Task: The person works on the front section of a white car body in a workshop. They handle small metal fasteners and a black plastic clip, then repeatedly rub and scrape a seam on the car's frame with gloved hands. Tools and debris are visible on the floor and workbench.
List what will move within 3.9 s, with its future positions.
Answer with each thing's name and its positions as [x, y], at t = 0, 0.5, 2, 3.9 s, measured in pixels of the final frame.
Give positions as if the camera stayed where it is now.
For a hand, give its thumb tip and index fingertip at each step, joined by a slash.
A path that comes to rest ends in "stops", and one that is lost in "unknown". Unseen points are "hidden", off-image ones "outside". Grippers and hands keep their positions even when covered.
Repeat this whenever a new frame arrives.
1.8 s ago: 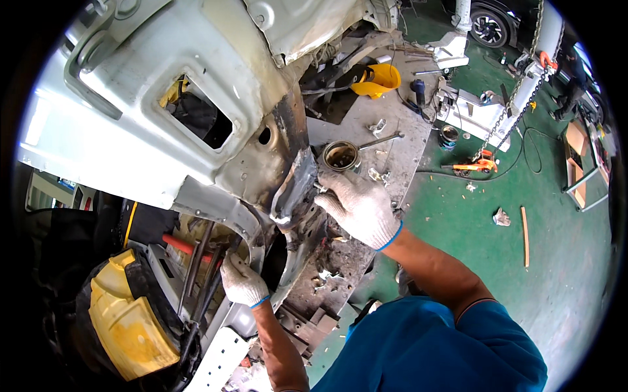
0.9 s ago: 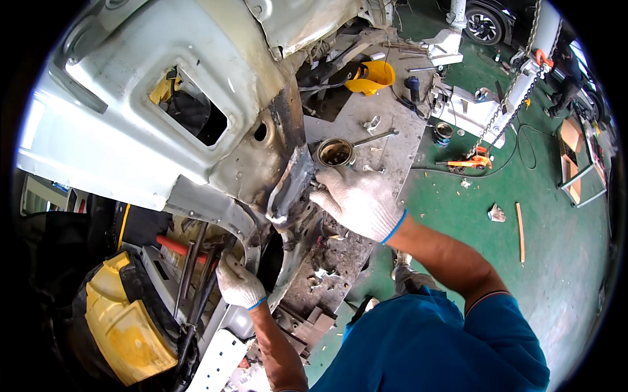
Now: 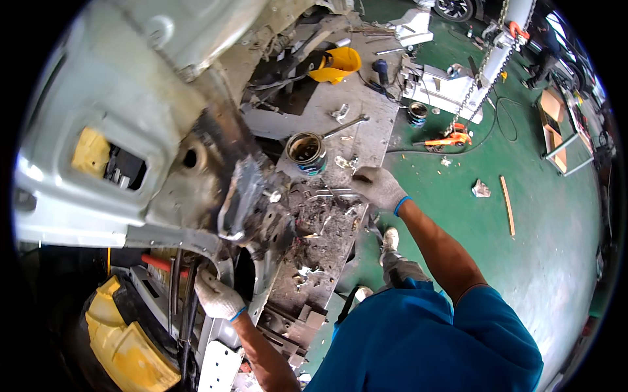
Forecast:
left hand: [204, 274]/[197, 271] [194, 299]/[187, 296] [197, 292]/[195, 289] [223, 271]/[214, 267]
right hand: [350, 187]/[354, 182] [344, 211]/[345, 207] [332, 219]/[332, 207] [378, 248]/[381, 246]

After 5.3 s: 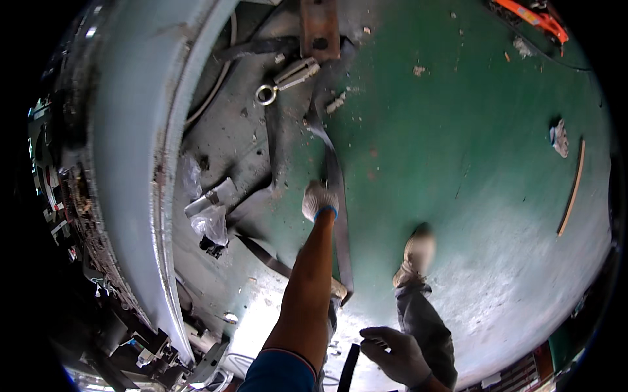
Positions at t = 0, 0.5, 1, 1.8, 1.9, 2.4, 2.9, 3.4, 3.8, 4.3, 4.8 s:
left hand: [324, 186]/[318, 185] [333, 175]/[319, 184] [326, 228]/[321, 213] unknown
right hand: [366, 348]/[365, 334] [357, 350]/[356, 335] [358, 337]/[360, 325] [367, 391]/[379, 377] outside/[376, 378] unknown

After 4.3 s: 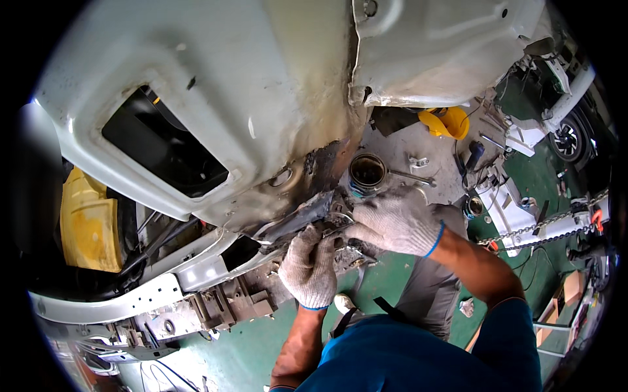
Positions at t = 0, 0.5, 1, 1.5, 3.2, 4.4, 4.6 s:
silver combination wrench: [337, 233] [329, 234] [339, 238] [338, 226] [325, 233] [325, 230] [329, 244]
left hand: [325, 240]/[315, 230] [325, 239]/[315, 228] [334, 245]/[312, 225] [331, 238]/[316, 225] [325, 243]/[311, 229] [301, 233]/[324, 236] [307, 230]/[323, 244]
right hand: [350, 232]/[368, 219] [329, 241]/[334, 238] [349, 244]/[351, 231] [355, 225]/[377, 209] [322, 239]/[323, 236] [330, 236]/[335, 232] [324, 236]/[319, 234]

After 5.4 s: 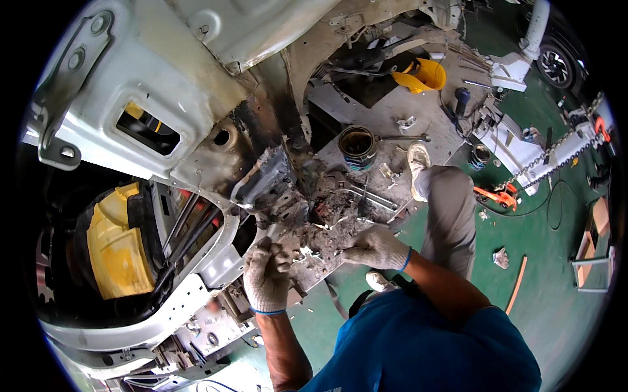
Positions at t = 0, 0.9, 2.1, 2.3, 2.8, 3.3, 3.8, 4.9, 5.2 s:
silver combination wrench: [343, 251] [385, 264] hidden hidden hidden [372, 278] [379, 281] [374, 280] [372, 279]
left hand: [258, 251]/[265, 240] [234, 214]/[231, 202] [262, 210]/[262, 196] [261, 216]/[266, 206] [260, 224]/[276, 207] [273, 225]/[293, 207] [272, 221]/[292, 198] [273, 226]/[297, 219] [286, 216]/[309, 212]
right hand: [342, 256]/[354, 258] [387, 275]/[393, 276] [373, 281]/[377, 292] [368, 279]/[376, 290] [378, 292]/[383, 291] [363, 282]/[369, 293] [370, 287]/[374, 298] [379, 291]/[383, 293] [362, 284]/[369, 290]

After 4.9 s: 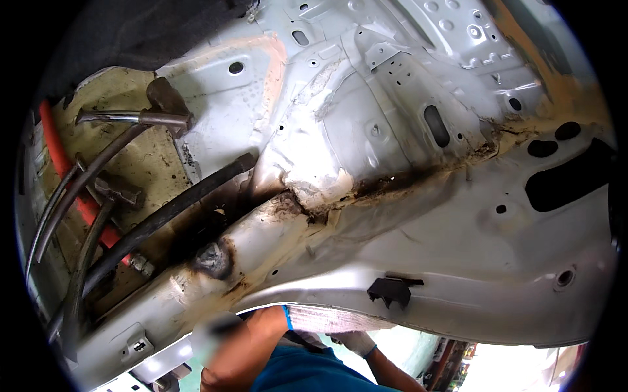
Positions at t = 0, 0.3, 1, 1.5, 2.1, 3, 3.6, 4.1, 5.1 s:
silver combination wrench: [329, 322] [327, 321] [325, 313] [311, 300] [322, 303] [333, 297] stops
left hand: [376, 315]/[374, 297] [376, 299]/[377, 286] [406, 233]/[370, 223] [315, 251]/[336, 201] [249, 234]/[292, 179] [237, 231]/[291, 185] [239, 225]/[287, 178] [231, 222]/[280, 175] [228, 218]/[271, 176]
right hand: [329, 329]/[329, 331] [320, 327]/[320, 331] [321, 320]/[320, 326] [309, 318]/[304, 318] [321, 311]/[312, 314] [329, 302]/[323, 307] stops

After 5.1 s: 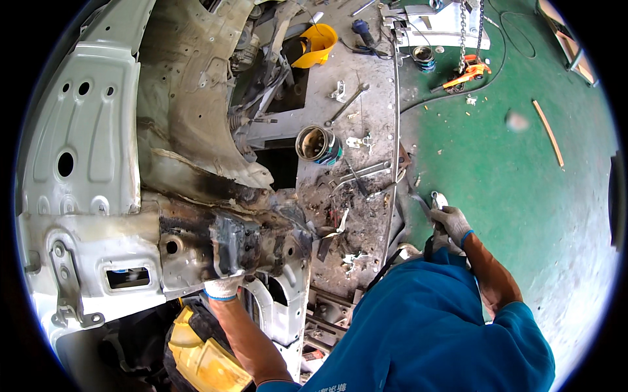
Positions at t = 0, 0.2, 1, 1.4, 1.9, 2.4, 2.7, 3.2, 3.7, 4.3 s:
left hand: [243, 258]/[226, 241] [245, 256]/[229, 239] [244, 260]/[217, 241] [253, 258]/[231, 235] [251, 257]/[230, 234] [249, 254]/[235, 236] [255, 250]/[238, 235] [254, 251]/[236, 234] [255, 251]/[236, 234] [255, 252]/[245, 236]

